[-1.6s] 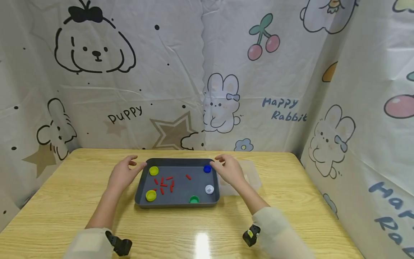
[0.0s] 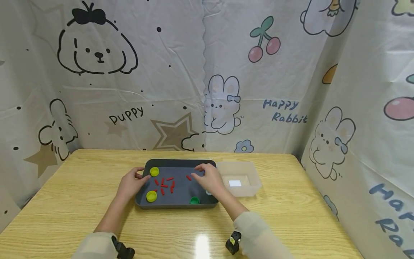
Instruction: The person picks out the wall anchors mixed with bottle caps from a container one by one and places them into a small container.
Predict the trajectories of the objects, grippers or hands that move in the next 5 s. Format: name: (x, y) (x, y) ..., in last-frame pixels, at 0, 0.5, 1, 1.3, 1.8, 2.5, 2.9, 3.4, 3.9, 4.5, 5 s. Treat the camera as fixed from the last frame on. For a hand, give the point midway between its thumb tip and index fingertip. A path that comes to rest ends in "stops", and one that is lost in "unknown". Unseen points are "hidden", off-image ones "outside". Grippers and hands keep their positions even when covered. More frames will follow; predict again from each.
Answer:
red wall anchor: (189, 178) (189, 178) (189, 178) (189, 178) (189, 177) (188, 178) (189, 177) (190, 173) (193, 168) (202, 163) (215, 161)
right hand: (193, 171) (190, 176) (189, 177) (188, 176) (189, 177) (190, 178) (191, 177) (193, 174) (195, 168) (205, 163) (217, 162)

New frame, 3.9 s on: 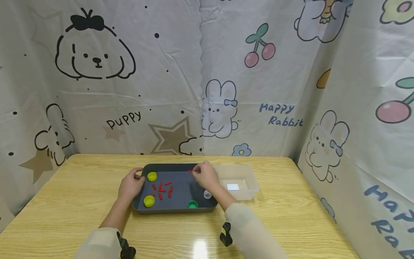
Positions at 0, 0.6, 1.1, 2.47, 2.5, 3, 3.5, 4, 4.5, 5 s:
red wall anchor: (191, 171) (200, 166) (212, 164) (227, 172) (227, 172) (229, 183) stops
right hand: (193, 171) (202, 166) (215, 165) (229, 172) (229, 172) (229, 171) (225, 169) (219, 168) (210, 169) (201, 172)

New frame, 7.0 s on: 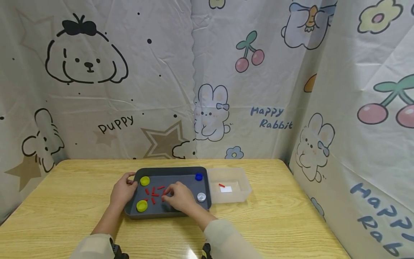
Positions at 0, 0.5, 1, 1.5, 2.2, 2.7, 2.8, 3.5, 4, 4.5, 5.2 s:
red wall anchor: (163, 199) (163, 198) (162, 198) (161, 198) (165, 194) (169, 190) (170, 189) (180, 182) (185, 179) (195, 176) (210, 175)
right hand: (165, 195) (164, 197) (164, 198) (166, 198) (170, 193) (174, 189) (175, 188) (183, 182) (190, 180) (199, 176) (212, 175)

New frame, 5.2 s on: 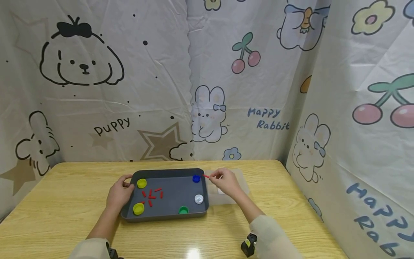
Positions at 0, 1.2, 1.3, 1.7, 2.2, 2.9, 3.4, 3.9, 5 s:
red wall anchor: (207, 176) (216, 183) (216, 189) hidden hidden hidden hidden hidden hidden
right hand: (210, 177) (219, 179) (219, 179) (217, 177) (206, 174) (187, 175) (175, 182) (169, 189) (163, 193)

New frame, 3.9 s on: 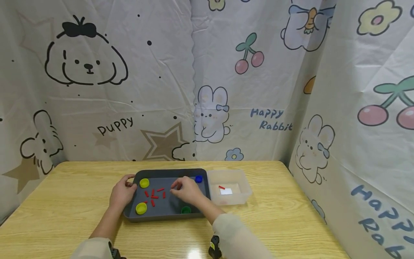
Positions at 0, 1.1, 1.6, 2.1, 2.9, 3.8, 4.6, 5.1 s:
red wall anchor: (164, 195) (164, 195) (164, 194) (165, 193) (172, 187) (182, 180) (197, 175) (206, 175)
right hand: (172, 189) (166, 193) (164, 194) (165, 194) (171, 188) (181, 180) (196, 175) (206, 174)

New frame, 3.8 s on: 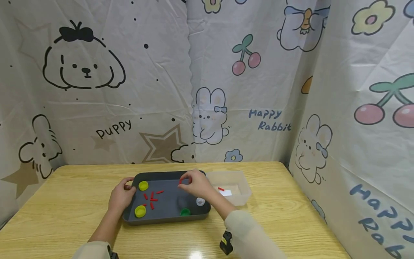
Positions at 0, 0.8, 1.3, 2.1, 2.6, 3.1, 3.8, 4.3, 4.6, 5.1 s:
red wall anchor: (180, 182) (196, 176) (205, 176) (217, 179) (219, 182) (218, 181) (216, 191) stops
right hand: (180, 182) (195, 177) (204, 176) (217, 179) (217, 181) (217, 180) (215, 178) (214, 176) (209, 174) (197, 174)

